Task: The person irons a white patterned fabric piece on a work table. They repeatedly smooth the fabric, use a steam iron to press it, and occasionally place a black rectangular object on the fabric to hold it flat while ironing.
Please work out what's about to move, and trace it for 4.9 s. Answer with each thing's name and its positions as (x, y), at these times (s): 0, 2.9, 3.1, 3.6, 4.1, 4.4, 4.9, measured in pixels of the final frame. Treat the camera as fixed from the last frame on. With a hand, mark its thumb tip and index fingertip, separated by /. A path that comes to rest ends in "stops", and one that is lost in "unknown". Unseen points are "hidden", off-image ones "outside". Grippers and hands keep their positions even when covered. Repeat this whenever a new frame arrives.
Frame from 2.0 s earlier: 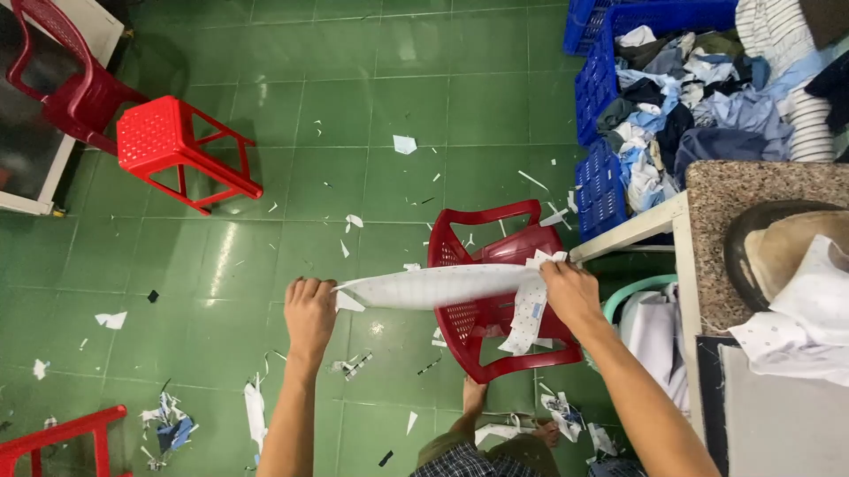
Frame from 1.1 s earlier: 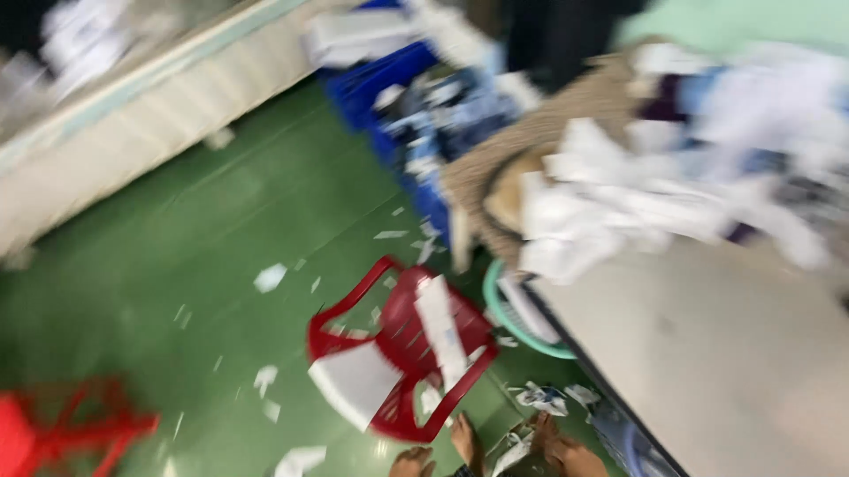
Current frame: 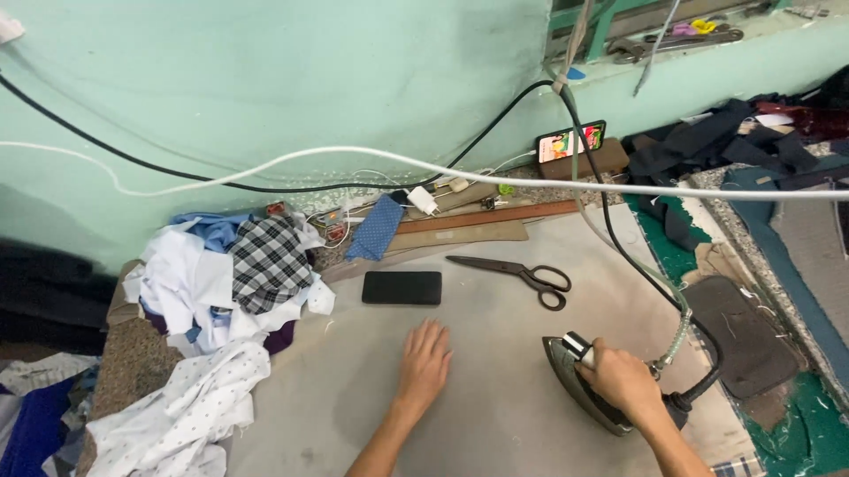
white patterned sleeve fabric piece: hidden (512, 401) (403, 423) (381, 423) (388, 431) (468, 387) (370, 460)
steam iron: (604, 384) (547, 273) stops
left hand: (449, 350)/(447, 330) (401, 399)/(408, 398) (367, 469)/(380, 462) outside (476, 425)/(467, 441) (338, 384)/(360, 358) outside
right hand: (578, 366)/(601, 363) (563, 448)/(589, 398) (533, 430)/(556, 395) (425, 463)/(430, 431) (497, 448)/(505, 433) (522, 467)/(555, 445) (518, 432)/(530, 404)

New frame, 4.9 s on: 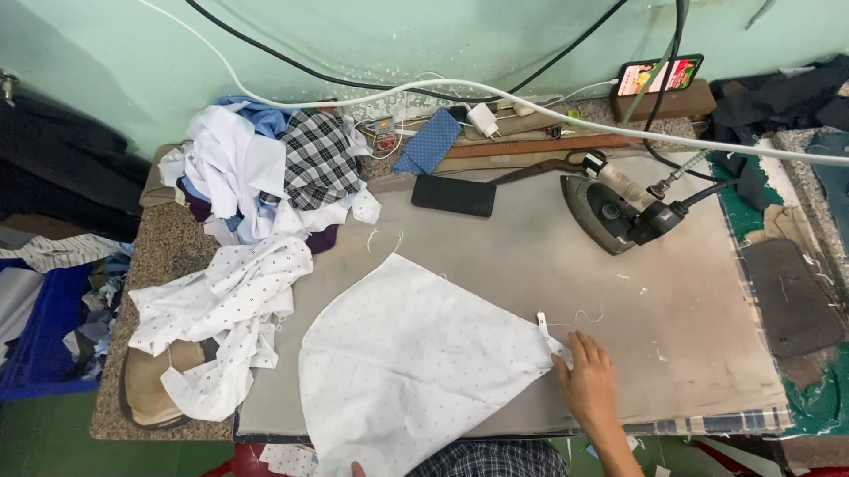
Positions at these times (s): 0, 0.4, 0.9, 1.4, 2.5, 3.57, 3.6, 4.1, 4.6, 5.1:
white patterned sleeve fabric piece: (405, 364) (411, 356) (427, 399) (452, 343) (471, 365) (450, 374) (449, 374) (449, 378) (451, 376) (434, 375)
steam iron: (616, 208) (616, 208) (616, 208) (616, 208) (616, 208) (616, 208) (616, 208) (616, 208) (617, 207) (622, 229)
left hand: (356, 440)/(343, 447) (385, 362)/(353, 341) (412, 388)/(399, 357) (402, 337)/(378, 312) (399, 362)/(380, 333) (378, 384)/(357, 353) (379, 382)/(359, 350) (423, 348)/(408, 316) (456, 352)/(436, 320) (649, 399)/(640, 359)
right hand: (556, 358)/(571, 335) (531, 351)/(554, 325) (596, 472)/(582, 472) (573, 344)/(585, 325) (586, 360)/(611, 332) (601, 408)/(622, 389) (581, 403)/(604, 382) (569, 356)/(580, 326) (625, 236)/(646, 199) (609, 208)/(624, 206)

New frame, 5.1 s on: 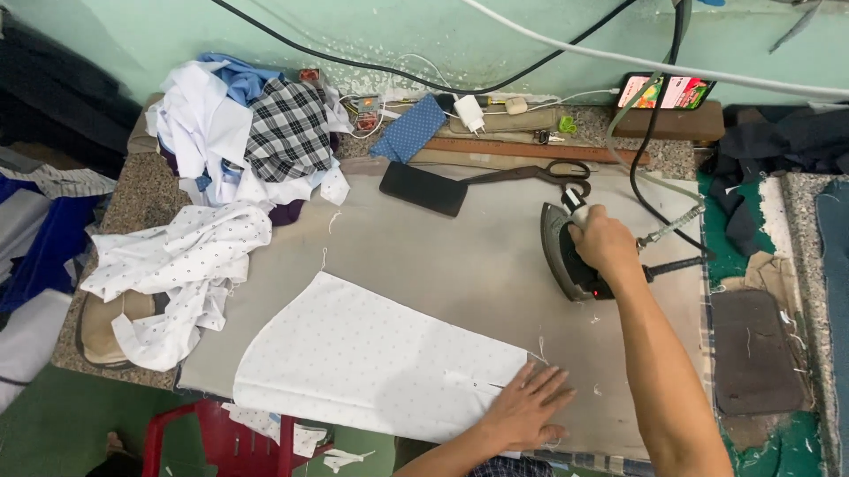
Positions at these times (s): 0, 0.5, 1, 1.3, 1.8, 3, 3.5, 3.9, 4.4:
steam iron: (586, 252) (624, 382) (509, 360) (323, 353) (242, 338) (450, 325) (450, 330) stops
black rectangular block: (423, 188) (423, 188) (423, 188) (423, 188) (423, 188) (423, 188) (423, 194) (367, 222) (300, 408)
left hand: (569, 431)/(575, 388) (474, 386)/(462, 346) (239, 368)/(214, 358) (217, 368)/(195, 359) (208, 387)/(183, 380) (346, 310)/(326, 286) (426, 216)/(428, 183) (380, 245)/(371, 215) (323, 427)/(305, 401)
right hand: (575, 228)/(594, 228) (619, 366)/(642, 368) (491, 362)/(509, 329) (281, 377)/(299, 345) (200, 360)/(219, 339) (410, 330)/(432, 321) (413, 335)/(440, 322) (414, 333)/(443, 324) (417, 330)/(430, 307)

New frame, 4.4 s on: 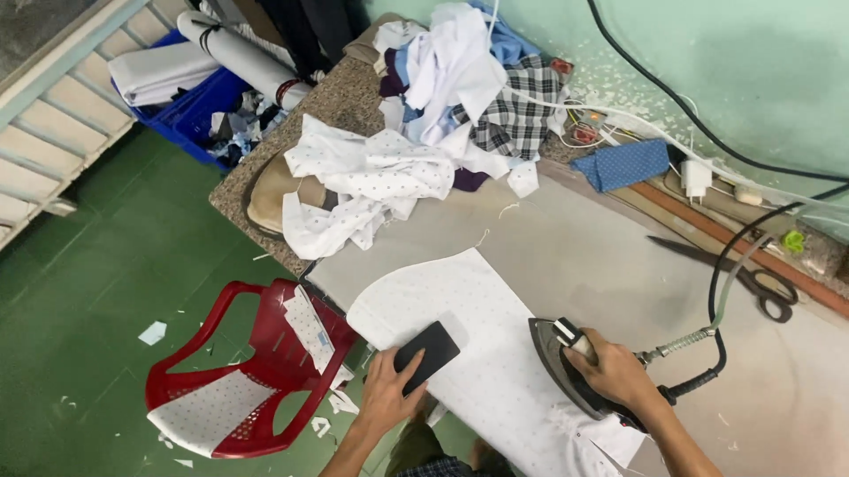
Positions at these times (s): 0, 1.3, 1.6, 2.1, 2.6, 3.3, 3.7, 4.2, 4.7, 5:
steam iron: (581, 368) (395, 287) (428, 292) (471, 272) (474, 244) (511, 298) (555, 333) (568, 348) (607, 380) (634, 400)
black rectangular block: (423, 356) (482, 370) (460, 370) (437, 322) (405, 289) (418, 282) (431, 279) stops
left hand: (426, 382)/(423, 351) (490, 401)/(501, 363) (466, 396)/(485, 367) (441, 345)/(459, 319) (416, 311)/(422, 284) (429, 301)/(431, 272) (536, 402)/(535, 391) (674, 467)/(636, 423) outside/(655, 443) outside
right hand: (568, 350)/(580, 335) (369, 289)/(395, 274) (396, 287)/(420, 276) (445, 267)/(462, 259) (448, 241)/(466, 236) (489, 283)/(510, 280) (532, 313)/(547, 306) (536, 326)/(559, 324) (574, 362)/(595, 358) (597, 381)/(620, 377)

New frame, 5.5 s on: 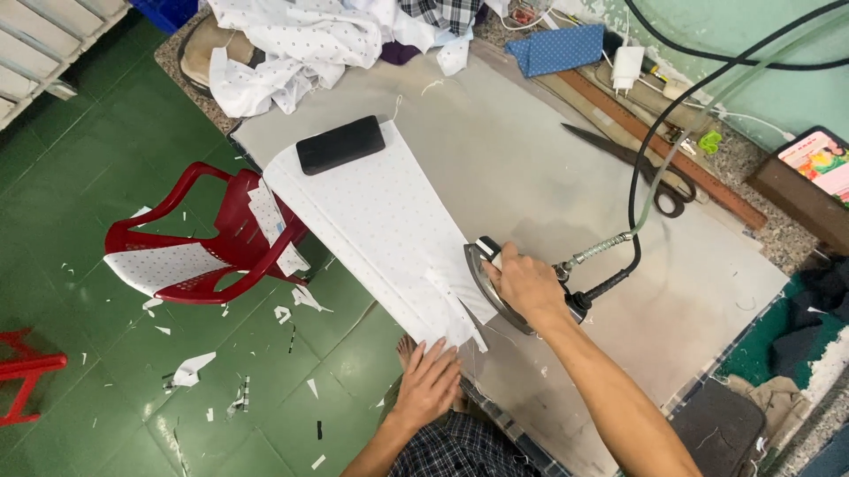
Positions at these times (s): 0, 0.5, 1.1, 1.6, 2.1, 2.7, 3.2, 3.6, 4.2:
white patterned sleeve fabric piece: (382, 228) (382, 228) (382, 228) (382, 228) (382, 228) (382, 228) (382, 228) (387, 227) (389, 207)
steam iron: (515, 285) (490, 264) (345, 140) (422, 187) (528, 307) (638, 332) (643, 318) stops
black rectangular block: (340, 144) (340, 144) (299, 110) (305, 112) (436, 228) (581, 237) (593, 222) stops
left hand: (461, 376)/(463, 357) (370, 216)/(360, 188) (307, 126)/(302, 107) (312, 133)/(304, 106) (427, 245)/(451, 229) (545, 267)/(574, 254) (371, 169)/(368, 137) (373, 160)/(378, 131) (359, 157)/(359, 126)
right hand: (485, 263)/(512, 266) (465, 245)/(492, 247) (322, 132)/(345, 133) (405, 165)/(427, 170) (519, 284)/(542, 290) (650, 292)/(677, 320) (599, 353)/(643, 338) (451, 296)/(487, 286) (359, 219)/(388, 192)

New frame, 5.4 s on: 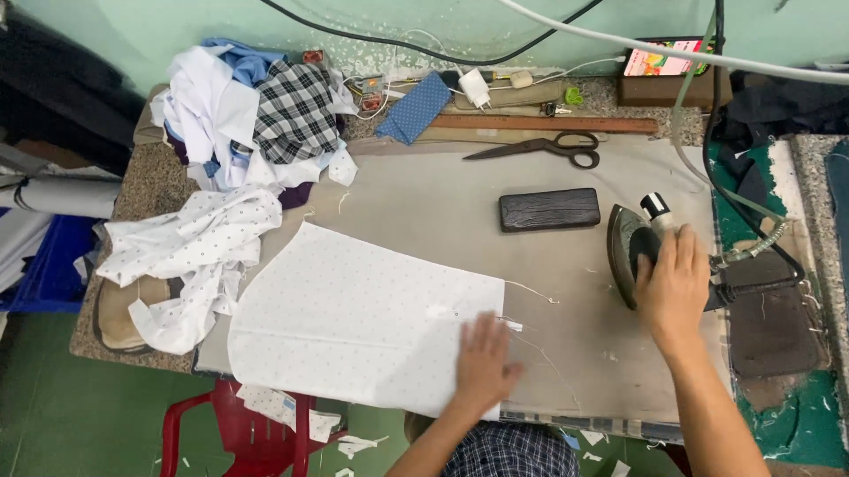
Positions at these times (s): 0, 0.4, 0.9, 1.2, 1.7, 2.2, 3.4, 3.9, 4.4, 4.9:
steam iron: (653, 257) (648, 275) (642, 320) (644, 321) (637, 322) (460, 378) (468, 322) (469, 324) (469, 323) (481, 310)
black rectangular block: (549, 209) (549, 209) (549, 209) (549, 209) (549, 209) (549, 209) (552, 206) (367, 251) (385, 315) (400, 306)
left hand: (524, 363)/(505, 322) (488, 353)/(463, 319) (572, 387)/(558, 344) (543, 400)/(540, 364) (513, 395)/(508, 358) (496, 288)/(496, 271) (523, 238)/(538, 204) (354, 265)/(386, 254) (391, 342)/(407, 317) (403, 338)/(419, 308)
right hand: (642, 259)/(666, 235) (642, 248)/(664, 251) (630, 304)/(658, 281) (640, 369)/(674, 324) (627, 297)/(647, 288) (459, 363)/(487, 352) (466, 295)/(485, 309) (469, 297)/(489, 302) (464, 293)/(484, 316) (480, 281)/(495, 305)

